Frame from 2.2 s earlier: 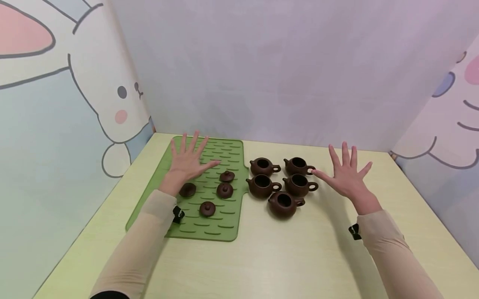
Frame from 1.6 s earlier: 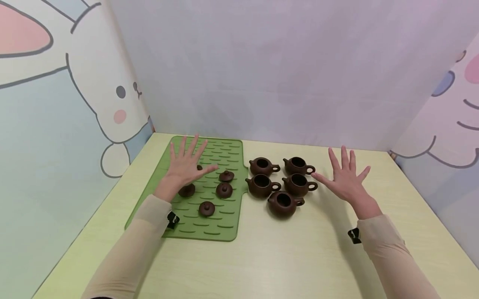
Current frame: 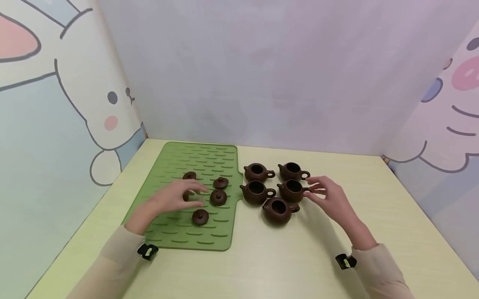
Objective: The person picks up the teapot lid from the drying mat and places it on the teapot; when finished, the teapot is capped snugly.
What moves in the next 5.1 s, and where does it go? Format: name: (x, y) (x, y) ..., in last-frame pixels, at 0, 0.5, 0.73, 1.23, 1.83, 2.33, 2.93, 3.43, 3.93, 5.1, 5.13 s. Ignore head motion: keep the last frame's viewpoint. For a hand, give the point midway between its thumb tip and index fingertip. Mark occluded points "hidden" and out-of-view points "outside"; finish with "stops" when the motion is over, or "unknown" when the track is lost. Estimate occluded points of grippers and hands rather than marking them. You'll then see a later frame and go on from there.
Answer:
brown clay teapot lid: (200, 217) (200, 217) (200, 217) (200, 219) (201, 218) (217, 209) (238, 204) (255, 201) (265, 200) (276, 205) (276, 205)
left hand: (204, 201) (201, 214) (201, 217) (201, 220) (202, 219) (217, 210) (239, 206) (255, 202) (266, 200) (277, 204) (277, 204)
right hand: (307, 190) (297, 205) (294, 209) (292, 213) stops

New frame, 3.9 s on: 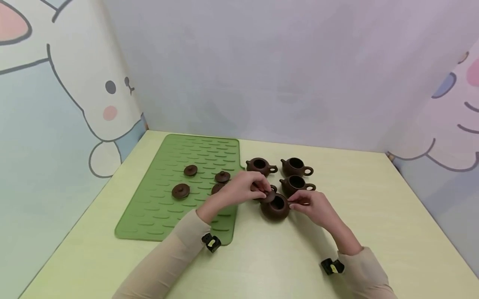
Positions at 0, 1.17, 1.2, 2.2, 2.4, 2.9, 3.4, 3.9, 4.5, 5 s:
brown clay teapot lid: (267, 196) (278, 201) stops
brown clay teapot lid: (217, 190) (217, 190) (217, 190) (217, 190) (217, 190) (217, 190) (217, 190) (222, 192) (221, 192) (227, 184)
left hand: (268, 196) (280, 201) (280, 201) (280, 201) (275, 197) (248, 185) (230, 185) (221, 189) (220, 190) (225, 181)
right hand: (291, 208) (292, 207) (292, 207) (292, 205) (298, 199) (316, 184) (318, 182) (312, 185) stops

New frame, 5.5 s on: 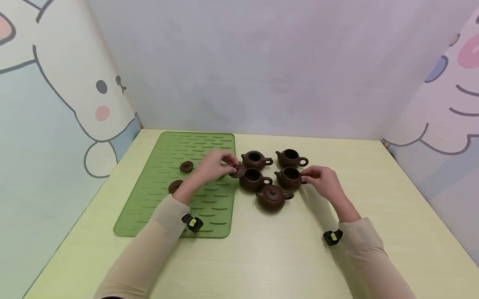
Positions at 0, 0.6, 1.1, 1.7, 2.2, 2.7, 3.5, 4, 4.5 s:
brown clay teapot lid: (237, 171) (261, 168) (275, 166) (287, 169) (293, 172) stops
left hand: (237, 168) (262, 165) (277, 164) (289, 166) (296, 170) (295, 171) (289, 169) (277, 165) (258, 160)
right hand: (303, 177) (303, 177) (304, 177) (304, 177) (304, 177) (304, 177) (308, 171) (305, 168) (296, 168)

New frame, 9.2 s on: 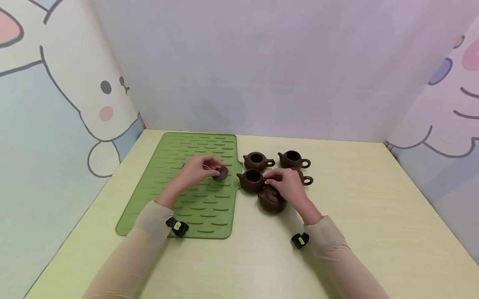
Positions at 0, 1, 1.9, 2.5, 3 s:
brown clay teapot lid: (219, 173) (244, 170) (254, 174) stops
left hand: (220, 171) (245, 168) (257, 173) (256, 170) (244, 162)
right hand: (266, 180) (266, 180) (266, 181) (267, 179) (274, 173)

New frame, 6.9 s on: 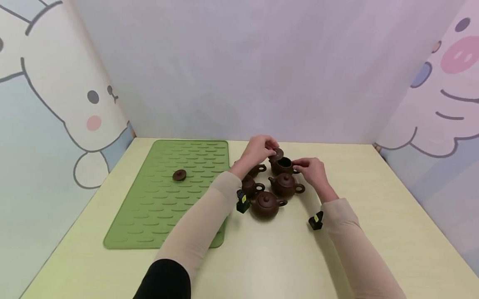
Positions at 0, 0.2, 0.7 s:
brown clay teapot lid: (276, 154) (280, 156) (285, 162)
left hand: (278, 150) (283, 152) (288, 159)

